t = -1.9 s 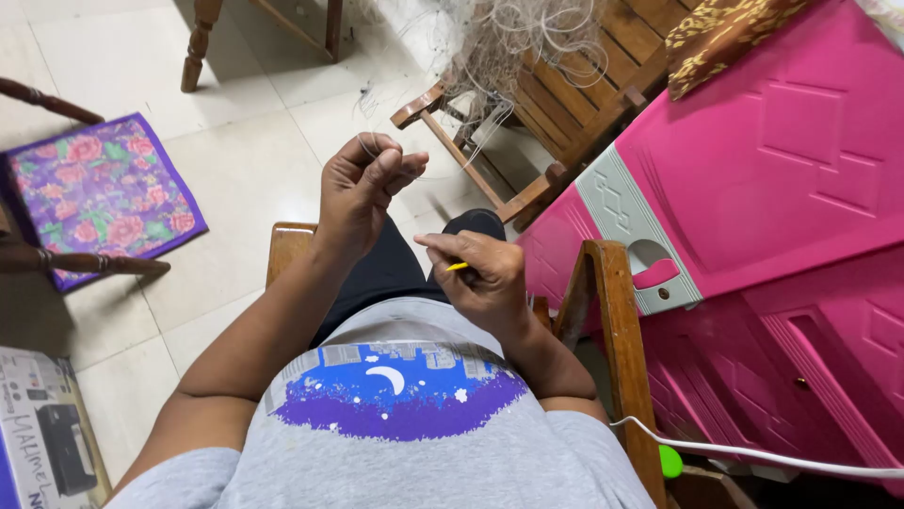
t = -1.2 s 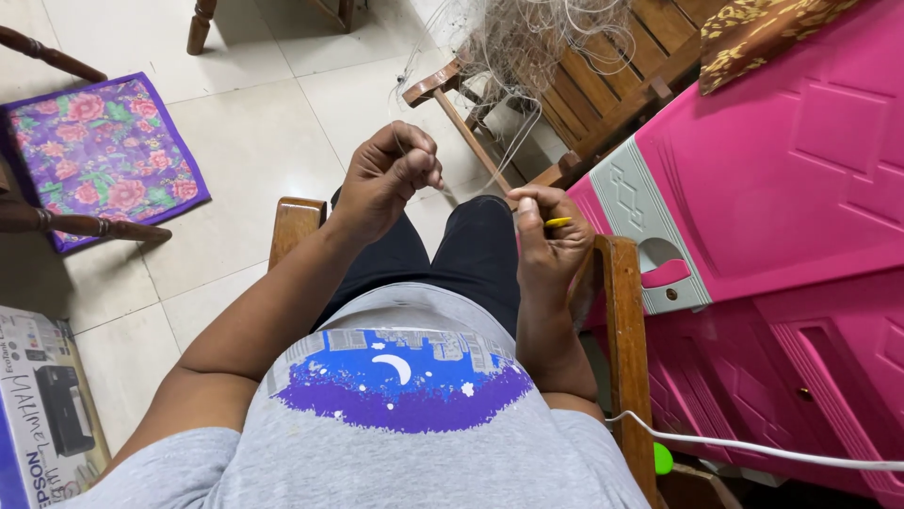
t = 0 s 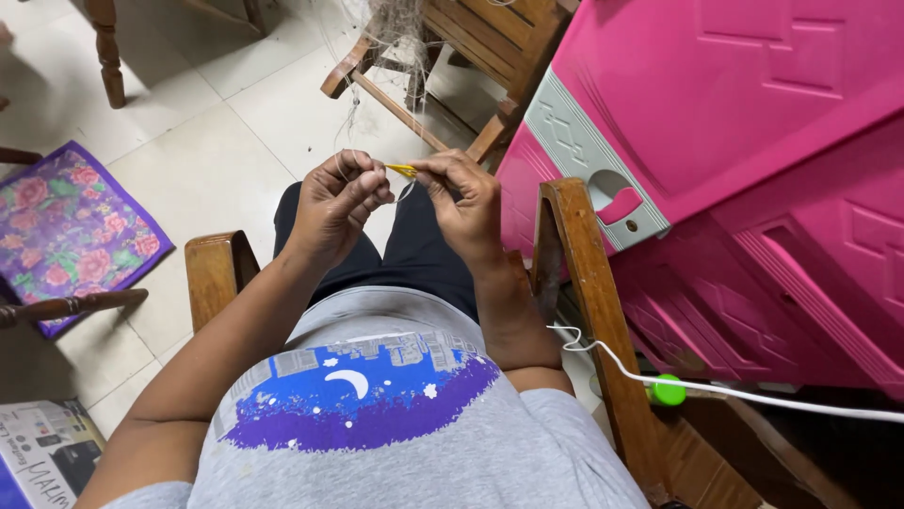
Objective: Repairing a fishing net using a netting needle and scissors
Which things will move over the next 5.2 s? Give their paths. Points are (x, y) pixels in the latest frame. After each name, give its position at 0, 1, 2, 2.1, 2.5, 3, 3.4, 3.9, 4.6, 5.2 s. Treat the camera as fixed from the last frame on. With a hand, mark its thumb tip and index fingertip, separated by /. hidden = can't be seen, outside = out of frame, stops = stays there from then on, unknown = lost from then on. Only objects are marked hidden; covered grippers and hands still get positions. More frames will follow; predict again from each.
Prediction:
yellow netting needle: (405, 170) (397, 194) (470, 206) (486, 196) (461, 230) (356, 255) (356, 242) (352, 184) (373, 201) (489, 222)
translucent fishing net: (395, 35) (417, 26) (412, 4) (409, 3) outside outside outside outside outside outside
left hand: (375, 176)/(372, 167) (400, 182)/(399, 174) (347, 162)/(336, 155) (342, 164)/(331, 157) (338, 161)/(340, 155) (325, 155)/(326, 157) (328, 156)/(303, 154) (335, 155)/(305, 158) (315, 165)/(297, 159) (318, 159)/(297, 162)
right hand: (416, 170)/(408, 161) (411, 186)/(409, 177) (448, 198)/(441, 188) (460, 184)/(452, 177) (425, 216)/(418, 210) (337, 242)/(320, 238) (329, 245)/(315, 223) (365, 184)/(361, 133) (372, 177)/(355, 162) (513, 230)/(512, 222)

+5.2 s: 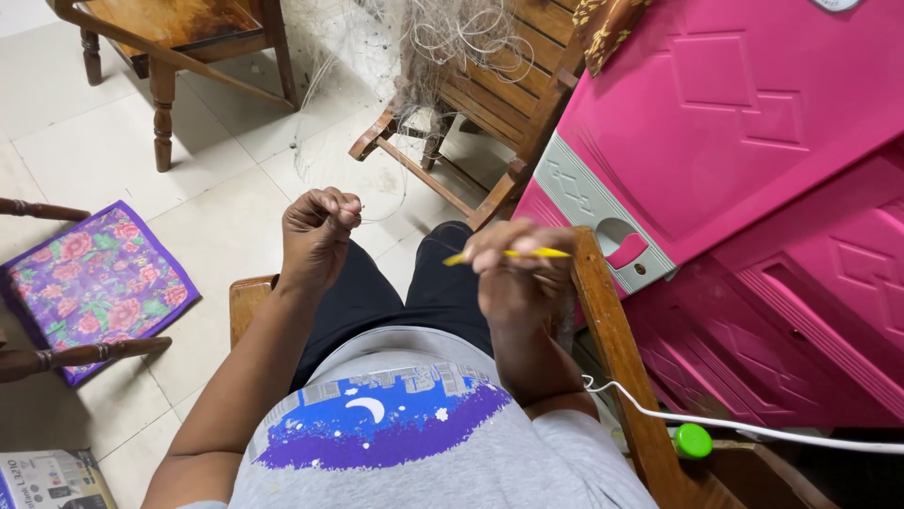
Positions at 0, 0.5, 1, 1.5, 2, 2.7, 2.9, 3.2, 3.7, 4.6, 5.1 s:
yellow netting needle: (508, 254) (385, 193) (363, 214) (420, 246) (434, 231) (435, 226) (427, 238) (388, 271) (371, 219) (397, 310) (415, 247)
translucent fishing net: (445, 49) (440, 49) (441, 52) (435, 63) (432, 60) (427, 62) (430, 58) (428, 57) (435, 65) (433, 64) (426, 64)
left hand: (352, 210)/(334, 213) (364, 223)/(348, 227) (384, 234)/(370, 236) (384, 238)/(370, 240) (387, 230)/(375, 232) (359, 217)/(346, 220) (359, 221)/(344, 222) (378, 240)/(364, 227) (364, 228)/(349, 224) (349, 216)/(335, 216) (335, 217)/(322, 217)
right hand: (530, 261)/(529, 255) (393, 197)/(389, 184) (366, 217)/(371, 194) (429, 254)/(430, 245) (436, 245)/(446, 249) (435, 232)/(420, 219) (417, 244)/(409, 235) (382, 274)/(366, 262) (373, 218)/(368, 212) (381, 333)/(376, 342) (397, 235)/(391, 224)

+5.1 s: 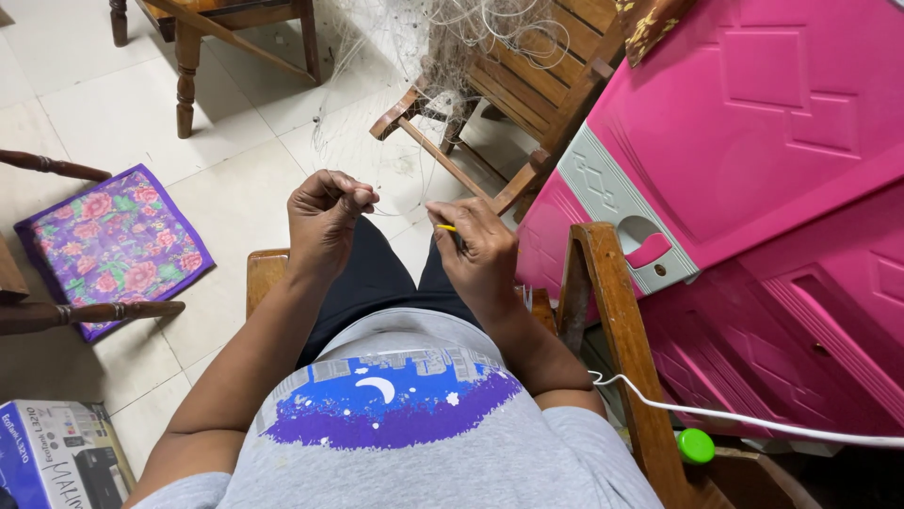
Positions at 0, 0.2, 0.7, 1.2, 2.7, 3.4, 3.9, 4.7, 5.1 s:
yellow netting needle: (448, 228) (452, 226) (459, 225) (450, 224) (408, 178) (408, 261) (463, 220) (445, 208) (485, 204)
translucent fishing net: (473, 40) (473, 41) (474, 42) (470, 35) (480, 32) (479, 27) (467, 30) (464, 6) (468, 2)
left hand: (365, 191)/(352, 191) (361, 189)/(347, 189) (348, 182)/(333, 184) (345, 183)/(325, 184) (371, 171)/(370, 169) (378, 172)/(376, 170) (367, 167)/(359, 166) (393, 157)/(398, 150) (418, 162)/(416, 137)
right hand: (430, 214)/(426, 202) (433, 212)/(430, 204) (443, 209)/(439, 206) (439, 213)/(433, 211) (410, 175)/(412, 174) (415, 323)/(411, 318) (440, 221)/(441, 195) (406, 210)/(414, 168) (450, 182)/(446, 186)

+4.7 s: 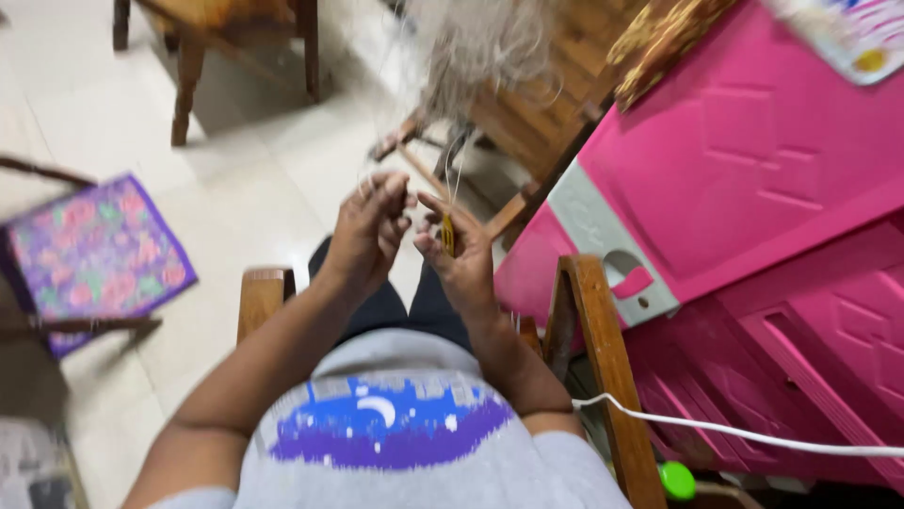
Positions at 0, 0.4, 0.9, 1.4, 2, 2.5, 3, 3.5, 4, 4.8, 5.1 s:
yellow netting needle: (448, 233) (486, 231) (516, 227) (506, 219) (451, 203) (464, 217) (466, 219) (468, 219) (457, 229) stops
translucent fishing net: (473, 54) (477, 50) (482, 72) (458, 66) (438, 70) (439, 68) (429, 74) (433, 79) (439, 84) (461, 95) (460, 93)
left hand: (399, 183)/(404, 177) (422, 190)/(420, 167) (360, 163)/(362, 157) (388, 160)/(397, 163) (404, 176)/(412, 170) (380, 168)/(385, 168) (380, 168)/(385, 165) (382, 171)/(389, 165) (381, 171)/(390, 183) (408, 186)/(406, 171) (410, 195)/(410, 198)
right hand: (411, 233)/(419, 195) (454, 209)/(450, 213) (525, 192)/(524, 191) (553, 180)/(532, 167) (431, 172)/(433, 166) (468, 178)/(468, 175) (472, 182)/(477, 179) (469, 185)/(479, 185) (457, 192)/(463, 189) (459, 190)/(458, 187) (456, 190)/(455, 186)

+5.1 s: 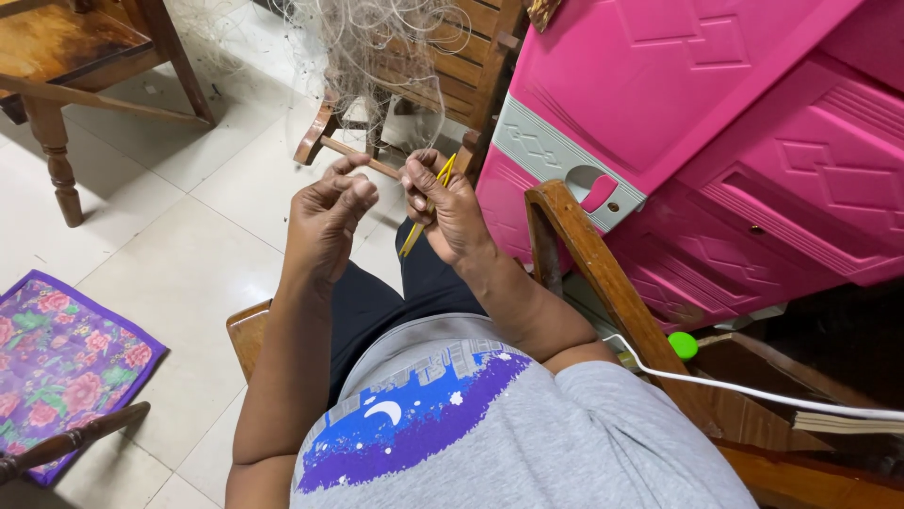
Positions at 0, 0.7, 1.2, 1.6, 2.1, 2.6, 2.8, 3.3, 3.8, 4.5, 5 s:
left hand: (368, 184)/(368, 186) (377, 181)/(387, 173) (386, 189)/(389, 200) (357, 179)/(366, 186) (361, 181)/(370, 179) (356, 181)/(352, 172) (369, 183)/(377, 166) (360, 187)/(366, 194) (353, 178)/(351, 157) (329, 171)/(321, 150) (345, 174)/(347, 166)
right hand: (412, 162)/(409, 159) (398, 174)/(396, 173) (414, 165)/(398, 158) (434, 148)/(425, 147) (419, 156)/(411, 154) (414, 162)/(403, 161) (409, 165)/(398, 165) (405, 168)/(393, 167) (421, 154)/(412, 152) (424, 156)/(414, 155) (414, 162)/(404, 158)

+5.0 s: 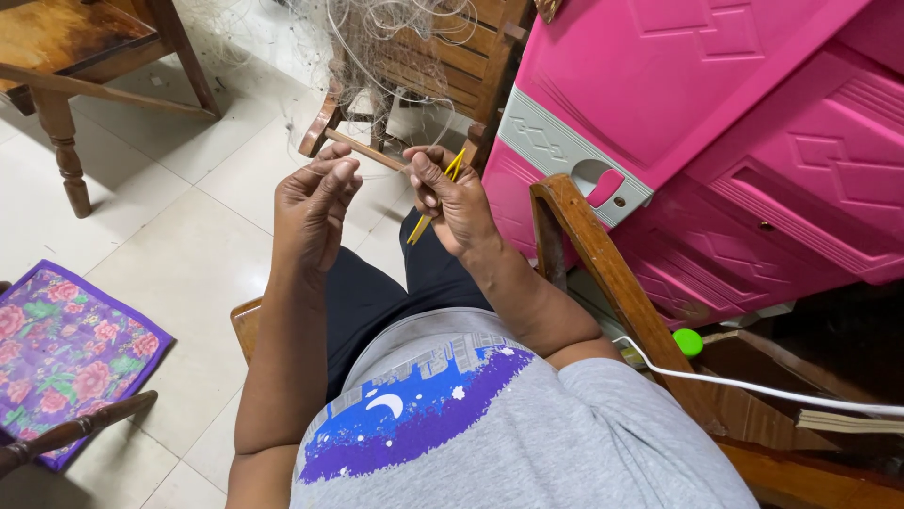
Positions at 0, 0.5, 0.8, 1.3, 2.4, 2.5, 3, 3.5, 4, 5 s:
yellow netting needle: (436, 195) (433, 201) (428, 205) (430, 205) (425, 214) (426, 214) (428, 212) (423, 215) (435, 259) (411, 186)
translucent fishing net: (393, 54) (388, 53) (376, 55) (373, 59) (377, 60) (378, 60) (384, 59) (380, 60) (361, 57) (378, 56)
left hand: (348, 167)/(350, 159) (329, 161)/(344, 154) (337, 163)/(352, 157) (326, 160)/(343, 158) (336, 162)/(332, 147) (349, 163)/(338, 136) (369, 176)/(372, 167) (364, 171)/(372, 161) (351, 165)/(359, 160) (380, 184)/(377, 179)
right hand: (417, 155)/(407, 151) (410, 161)/(400, 157) (404, 165)/(388, 160) (402, 175)/(397, 165) (390, 188)/(409, 184) (390, 189)/(408, 185) (395, 184)/(413, 182) (391, 185)/(401, 163) (448, 210)/(410, 201) (412, 192)/(430, 178)

